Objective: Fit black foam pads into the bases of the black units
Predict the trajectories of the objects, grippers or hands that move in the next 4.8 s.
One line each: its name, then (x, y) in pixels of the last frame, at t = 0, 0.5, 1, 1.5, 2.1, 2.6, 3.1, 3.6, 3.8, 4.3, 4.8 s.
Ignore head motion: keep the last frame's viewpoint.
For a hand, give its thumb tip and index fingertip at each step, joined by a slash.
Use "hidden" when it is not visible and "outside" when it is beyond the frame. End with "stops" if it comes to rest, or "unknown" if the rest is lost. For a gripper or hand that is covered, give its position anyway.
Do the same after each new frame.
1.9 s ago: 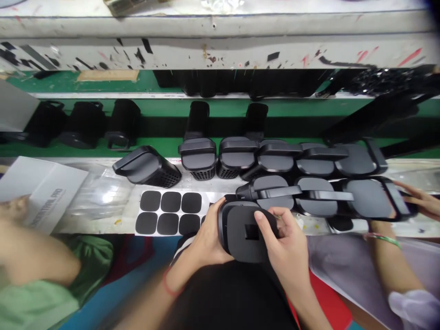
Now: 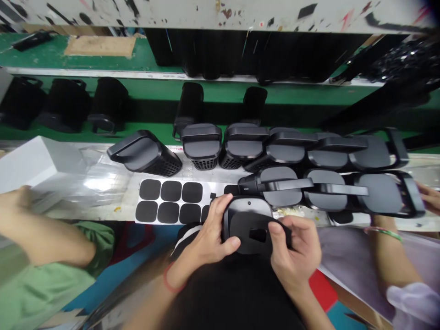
black unit with handle: (244, 220) (235, 228) (239, 229) (242, 229) (243, 231) (244, 231) stops
black foam pad with square cutout: (256, 235) (271, 249) (253, 236) (254, 235) (255, 236) (256, 235) (260, 236) (256, 235) stops
left hand: (242, 243)/(230, 195) (224, 245)/(225, 207) (217, 228)/(231, 204) (223, 228)/(235, 205) (224, 228)/(236, 206) (227, 229)/(236, 205) (226, 228)/(236, 206) (227, 228)/(237, 206) (227, 228)/(237, 206) (229, 226)/(237, 206) (230, 225)/(238, 206)
right hand: (270, 223)/(277, 228) (273, 220)/(281, 225) (263, 215)/(269, 221) (261, 215)/(268, 219) (262, 216)/(270, 221) (262, 216)/(270, 219) (265, 215)/(273, 219) (264, 215)/(271, 220) stops

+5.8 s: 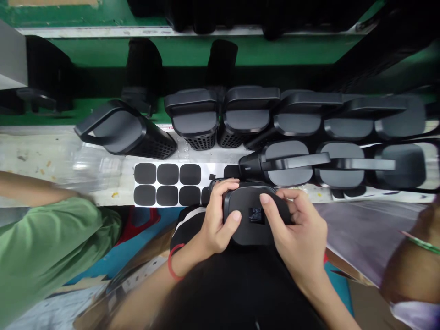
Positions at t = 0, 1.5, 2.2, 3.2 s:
black unit with handle: (249, 214) (247, 217) (242, 217) (237, 219)
black foam pad with square cutout: (256, 215) (248, 219) (243, 220) (238, 221)
left hand: (240, 214)/(238, 187) (237, 216)/(240, 185) (241, 240)/(232, 183) (239, 233)/(229, 188)
right hand: (264, 197)/(272, 200) (232, 241)/(259, 196) (250, 235)/(269, 183) (249, 198)/(251, 194)

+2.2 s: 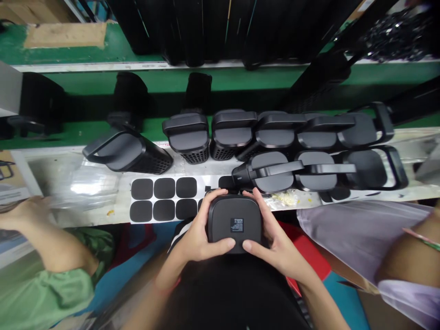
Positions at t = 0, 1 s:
right hand: (243, 239)/(256, 190) (239, 204)/(241, 201)

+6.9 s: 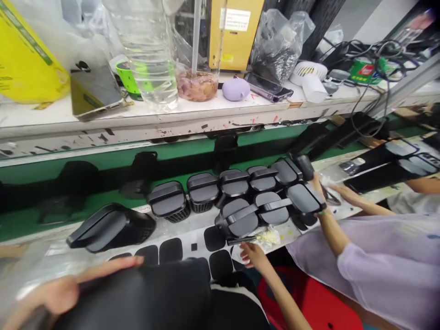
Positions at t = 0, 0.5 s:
black unit with handle: (164, 272) (183, 266)

